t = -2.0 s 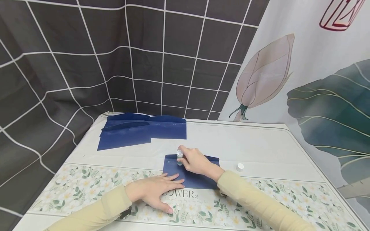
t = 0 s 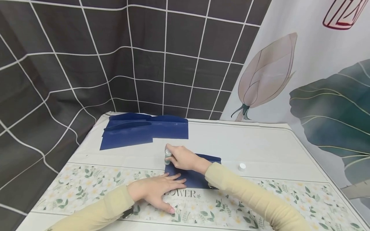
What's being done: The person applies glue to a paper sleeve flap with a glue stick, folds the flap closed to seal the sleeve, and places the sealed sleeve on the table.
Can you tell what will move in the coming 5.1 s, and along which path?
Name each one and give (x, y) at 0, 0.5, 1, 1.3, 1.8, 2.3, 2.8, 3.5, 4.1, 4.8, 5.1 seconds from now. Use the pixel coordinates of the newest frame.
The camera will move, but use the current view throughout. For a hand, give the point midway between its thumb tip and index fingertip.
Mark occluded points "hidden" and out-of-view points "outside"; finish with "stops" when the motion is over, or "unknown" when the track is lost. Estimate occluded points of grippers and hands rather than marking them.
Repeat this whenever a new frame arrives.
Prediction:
white and green glue stick: (168, 157) (170, 156) (179, 157) (182, 158) (188, 159) (190, 161) (192, 162) (197, 163) (201, 163) (204, 147) (204, 140)
right hand: (168, 158) (170, 157) (179, 156) (183, 158) (188, 160) (190, 161) (192, 161) (198, 163) (203, 164) (209, 147) (208, 142)

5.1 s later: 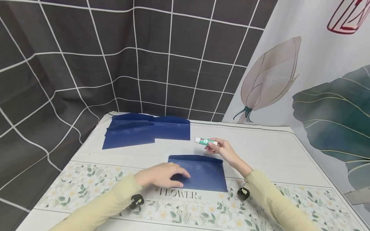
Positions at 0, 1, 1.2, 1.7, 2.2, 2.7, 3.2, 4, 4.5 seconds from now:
white and green glue stick: (206, 142) (203, 147) (205, 149) (204, 154) (204, 157) stops
left hand: (189, 182) (190, 168) (190, 170) (191, 176) (191, 177) (191, 179) (191, 180) (183, 178) (186, 174)
right hand: (210, 143) (207, 148) (209, 150) (208, 155) (208, 157) stops

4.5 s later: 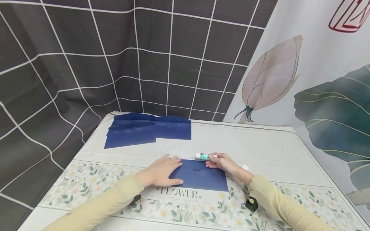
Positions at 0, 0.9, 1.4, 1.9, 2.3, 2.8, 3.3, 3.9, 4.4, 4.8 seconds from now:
left hand: (186, 174) (211, 180) (207, 180) unknown

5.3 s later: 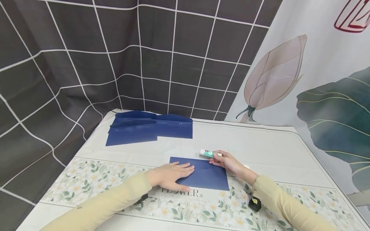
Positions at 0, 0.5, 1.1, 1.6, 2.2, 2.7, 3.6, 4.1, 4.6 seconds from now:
white and green glue stick: (210, 154) (209, 155) (209, 154) (211, 153) (215, 152) (227, 147) (226, 160) (225, 171) (223, 174)
navy blue paper sleeve: (198, 173) (198, 173) (197, 173) (197, 173) (198, 170) (207, 158) (229, 146) (236, 149) (238, 149)
left hand: (195, 181) (192, 172) (177, 168) (177, 167) (179, 158) (189, 145) (211, 133) (215, 137) (216, 137)
right hand: (215, 154) (213, 155) (213, 154) (215, 153) (219, 152) (233, 148) (232, 159) (231, 169) (229, 172)

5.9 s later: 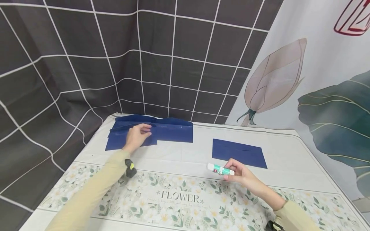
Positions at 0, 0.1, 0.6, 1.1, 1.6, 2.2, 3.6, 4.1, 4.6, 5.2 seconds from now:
white and green glue stick: (221, 170) (221, 170) (222, 170) (223, 170) (222, 170) (222, 169) (228, 166) (229, 167) stops
navy blue paper sleeve: (131, 139) (131, 139) (131, 139) (133, 138) (132, 139) (133, 138) (170, 160) (189, 175) (199, 186) (199, 187)
left hand: (152, 129) (145, 127) (117, 123) (112, 131) (110, 130) (111, 127) (148, 141) (167, 152) (178, 162) (176, 166)
right hand: (228, 175) (228, 175) (229, 175) (230, 175) (229, 174) (228, 173) (236, 169) stops

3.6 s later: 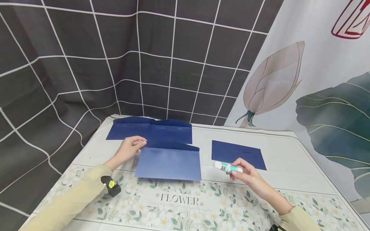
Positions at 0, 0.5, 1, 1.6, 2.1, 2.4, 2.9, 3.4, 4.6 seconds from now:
white and green glue stick: (228, 167) (229, 168) (230, 169) (230, 170) (230, 170) (229, 170) (228, 168) (221, 166) (177, 168)
navy blue paper sleeve: (169, 162) (188, 177) (198, 188) stops
left hand: (147, 142) (167, 154) (177, 164) (175, 168) (174, 167) (181, 178) (191, 209) (192, 214) (192, 216)
right hand: (235, 171) (236, 172) (237, 173) (238, 173) (237, 173) (236, 172) (234, 170) (228, 166) (178, 168)

